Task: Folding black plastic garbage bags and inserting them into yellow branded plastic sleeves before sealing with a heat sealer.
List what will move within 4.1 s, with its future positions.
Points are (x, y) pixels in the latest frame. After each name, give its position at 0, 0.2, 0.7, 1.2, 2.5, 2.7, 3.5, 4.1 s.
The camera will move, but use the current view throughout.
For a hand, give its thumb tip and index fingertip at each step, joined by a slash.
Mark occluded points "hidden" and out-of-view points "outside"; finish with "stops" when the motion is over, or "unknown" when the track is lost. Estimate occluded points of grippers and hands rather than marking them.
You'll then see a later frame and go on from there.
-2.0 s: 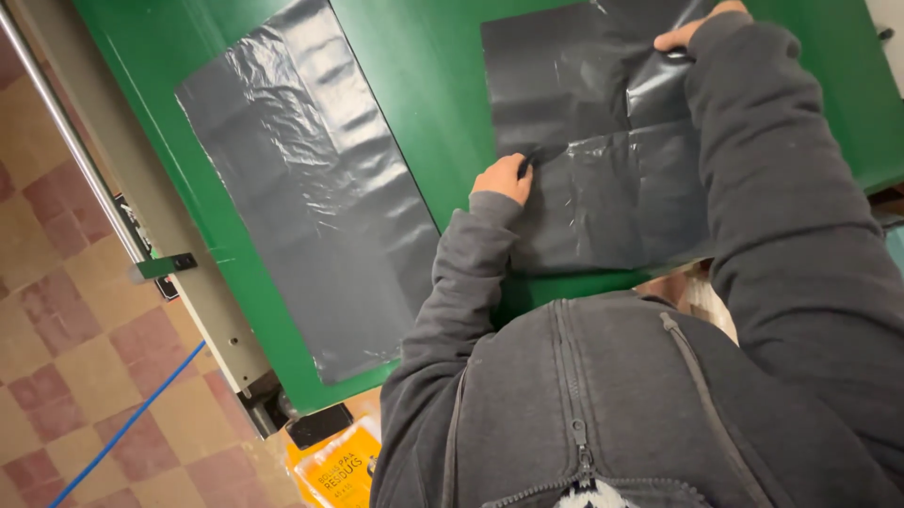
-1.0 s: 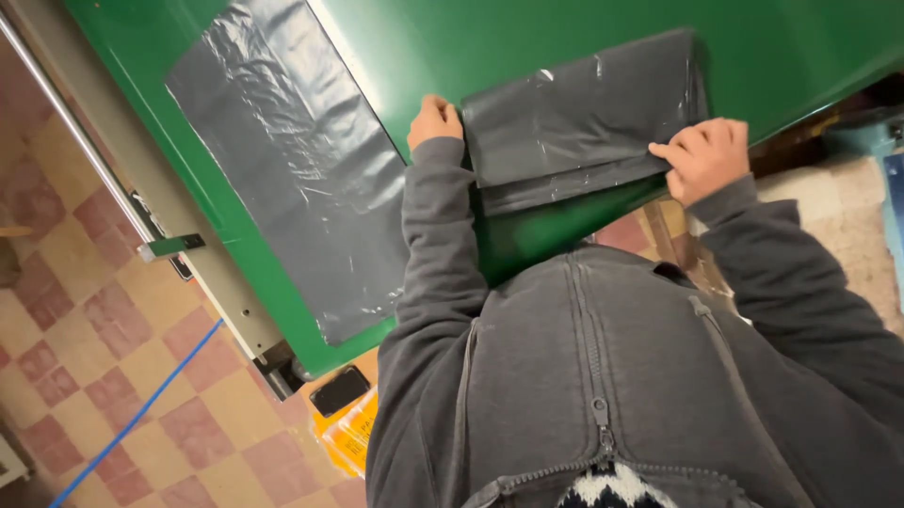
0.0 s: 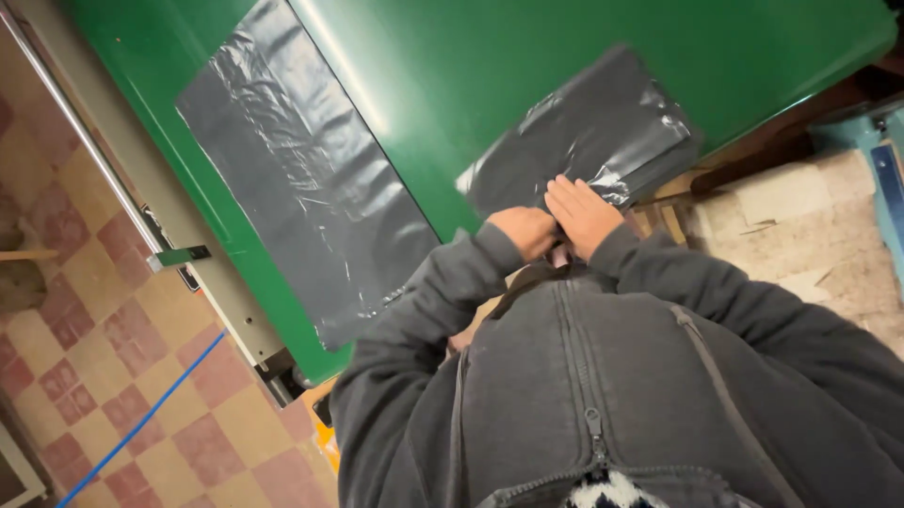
black garbage bag stack: (582, 148) (601, 148) (633, 120) (585, 126) stops
black garbage bag stack: (304, 169) (304, 169) (304, 169) (350, 229) (393, 155) (404, 161) (394, 175) (408, 226)
left hand: (548, 234)/(541, 231) (564, 168)/(567, 179) (567, 132)/(551, 124) (464, 242)/(409, 221) (311, 217)/(303, 220) (310, 230)/(304, 229) (309, 225)/(309, 231) (337, 313)/(305, 293)
right hand: (561, 239)/(547, 199) (595, 234)/(577, 218) (664, 145)/(669, 134) (529, 230)/(517, 192) (368, 82)/(360, 56) unknown

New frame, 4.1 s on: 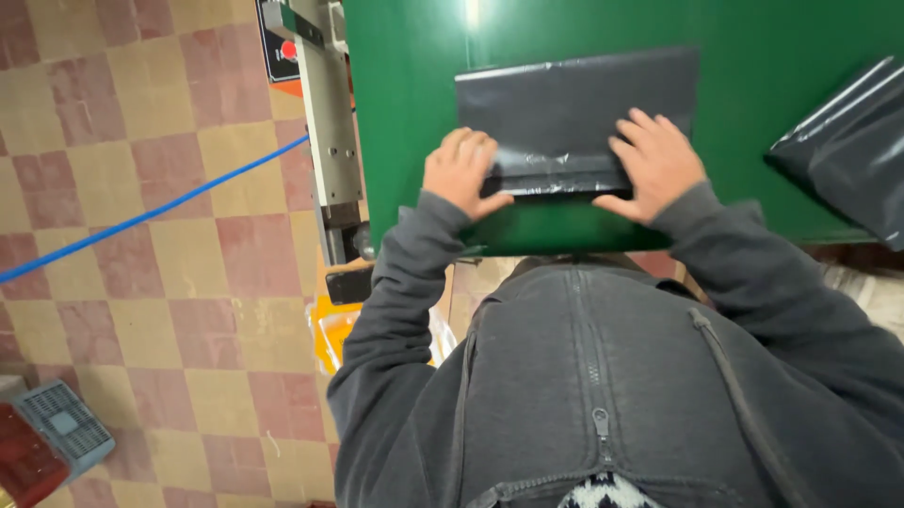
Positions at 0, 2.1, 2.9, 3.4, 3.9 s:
black garbage bag stack: (576, 123) (592, 155) (673, 182) (605, 209) (577, 204)
yellow printed plastic sleeve: (343, 339) (380, 332) (522, 100) (505, 105) (501, 102)
left hand: (501, 176)/(484, 132) (394, 330)/(396, 329) (566, 127)/(551, 124) (591, 154)/(568, 128) (544, 170)/(523, 161)
right hand: (596, 197)/(607, 136) (626, 137)/(632, 124) (709, 184)/(698, 154) (631, 203)/(623, 174) (596, 145)/(601, 122)

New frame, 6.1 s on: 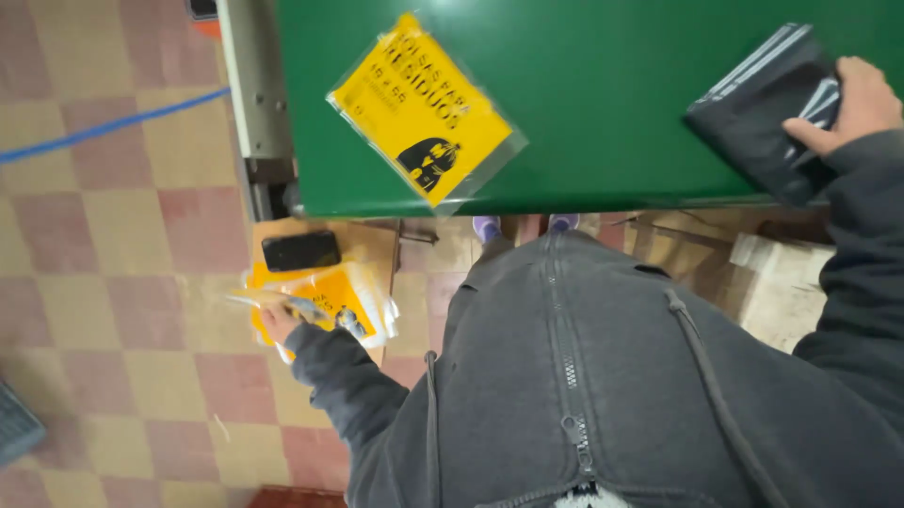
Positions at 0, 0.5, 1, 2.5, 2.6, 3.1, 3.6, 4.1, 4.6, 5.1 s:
black garbage bag stack: (774, 116) (781, 112) (804, 186) (658, 171) (663, 167) (644, 148) (630, 193) (611, 163) hidden hidden
yellow printed plastic sleeve: (290, 306) outside (669, 5) outside outside (656, 7) (639, 107) (608, 143) (358, 80) (381, 91)
left hand: (281, 287)/(280, 283) (617, 71)/(621, 66) (664, 107)/(660, 85) (698, 74)/(703, 64) (701, 87)/(712, 73) (573, 103)/(567, 109) (565, 199)/(559, 199) (515, 198)/(517, 215) (318, 172)/(329, 183) (425, 87)/(380, 48)
right hand: (790, 120)/(843, 66) (784, 127)/(853, 107) (815, 202)/(824, 186) (665, 152)/(665, 127) (669, 148)/(673, 127) (699, 97)/(693, 104) (686, 198)/(685, 202) (719, 139)/(720, 150) (499, 56)/(493, 60) (496, 121)/(502, 121)

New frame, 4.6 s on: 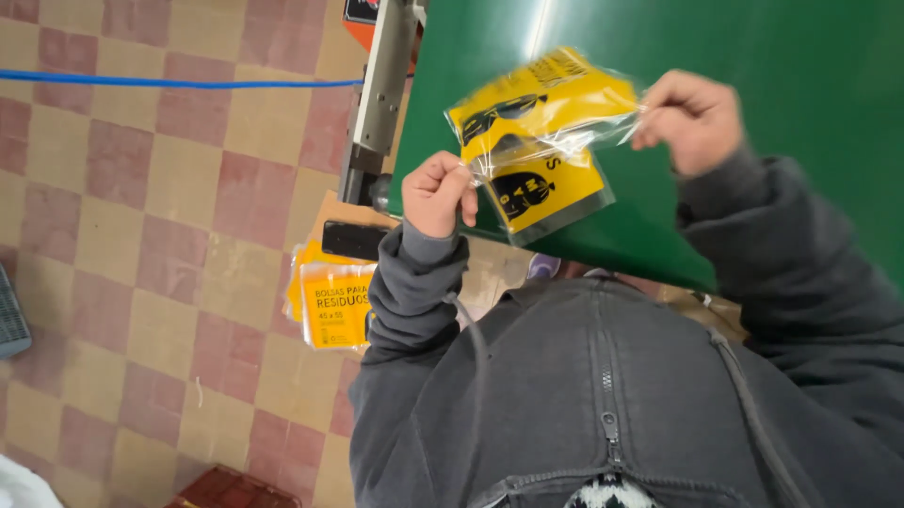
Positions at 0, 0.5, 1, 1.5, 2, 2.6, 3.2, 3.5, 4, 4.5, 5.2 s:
yellow printed plastic sleeve: (548, 190) (548, 190) (548, 190) (548, 190) (587, 115) (845, 387) (781, 481) (766, 503) (786, 507) (767, 500) outside
yellow printed plastic sleeve: (544, 106) (519, 123) (518, 119) (526, 118) (575, 119) (838, 395) (830, 506) (821, 468) (845, 440) (846, 437) outside
left hand: (462, 171)/(469, 183) (554, 127)/(527, 85) (572, 147)/(528, 82) (554, 135)/(525, 90) (579, 138)/(550, 55) (827, 361)/(868, 348) outside/(884, 462) outside outside outside outside
right hand: (653, 120)/(648, 121) (601, 174)/(606, 175) (598, 163)/(595, 173) (603, 169)/(613, 163) (646, 95)/(652, 63) outside outside outside outside outside outside

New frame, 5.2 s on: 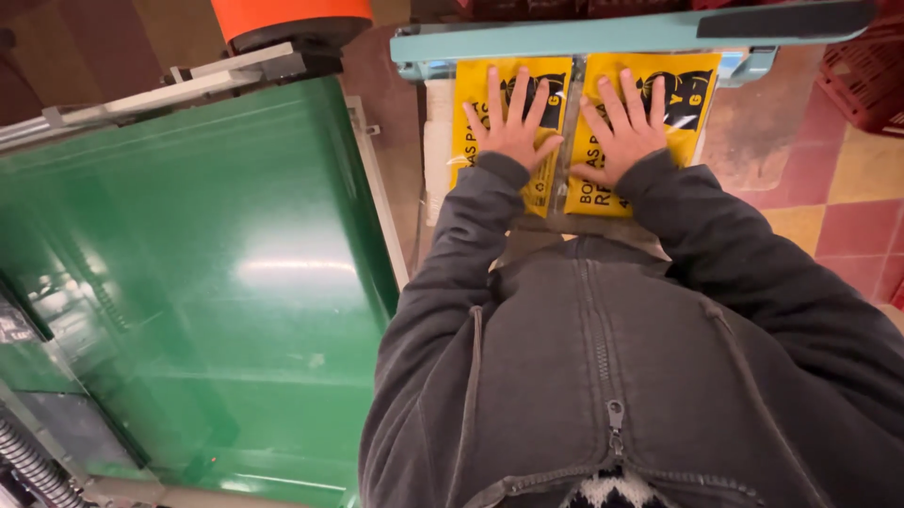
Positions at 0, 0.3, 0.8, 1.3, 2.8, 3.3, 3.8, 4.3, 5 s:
yellow printed plastic sleeve: (508, 134) (508, 134) (508, 134) (508, 134) (508, 134) (508, 134) (508, 134) (508, 134) (534, 132)
teal heat sealer arm: (633, 34) (633, 34) (618, 33) (591, 44) (621, 73) (618, 65) (628, 69) (613, 74) (571, 127)
left hand: (562, 136)/(545, 79) (564, 130)/(543, 71) (628, 175)/(637, 109) (639, 172)/(645, 110) (539, 165)/(463, 157) (700, 129)/(645, 76) (670, 191)/(610, 134) (538, 163)/(492, 137) (505, 139)/(473, 120)
right hand: (569, 170)/(585, 98) (564, 171)/(582, 95) (685, 49)/(689, 31) (662, 37)/(665, 23) (678, 50)/(670, 43) (674, 38)/(675, 27) (675, 38)/(678, 27) (678, 37)/(682, 23) (668, 141)/(712, 125)

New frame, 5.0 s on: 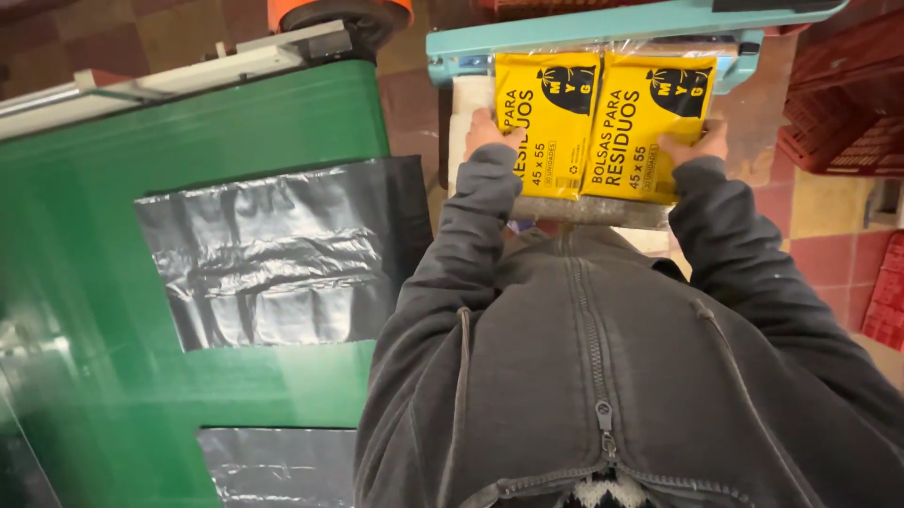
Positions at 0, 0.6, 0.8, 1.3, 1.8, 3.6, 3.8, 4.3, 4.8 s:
yellow printed plastic sleeve: (650, 127) (548, 161) (562, 170) outside hidden hidden hidden hidden hidden
yellow printed plastic sleeve: (547, 124) (532, 144) (554, 150) outside hidden hidden hidden hidden hidden
black garbage bag stack: (282, 254) (282, 254) (282, 254) (282, 254) (283, 267) (263, 283) (290, 277) (293, 283) (299, 291)
left hand: (521, 129)/(491, 114) (525, 152)/(498, 139) (540, 177)/(516, 150) (453, 282)/(407, 264) (402, 313)/(392, 302) (274, 337)/(283, 338) (293, 335)/(292, 337) (262, 337)/(236, 347) (349, 333)/(292, 340)
right hand: (664, 134)/(700, 120) (571, 168)/(583, 151) (593, 166)/(589, 144) outside (405, 193)/(403, 202) (168, 263)/(153, 257) (251, 225)/(239, 239) (276, 249)/(256, 266) (273, 264)/(230, 245)

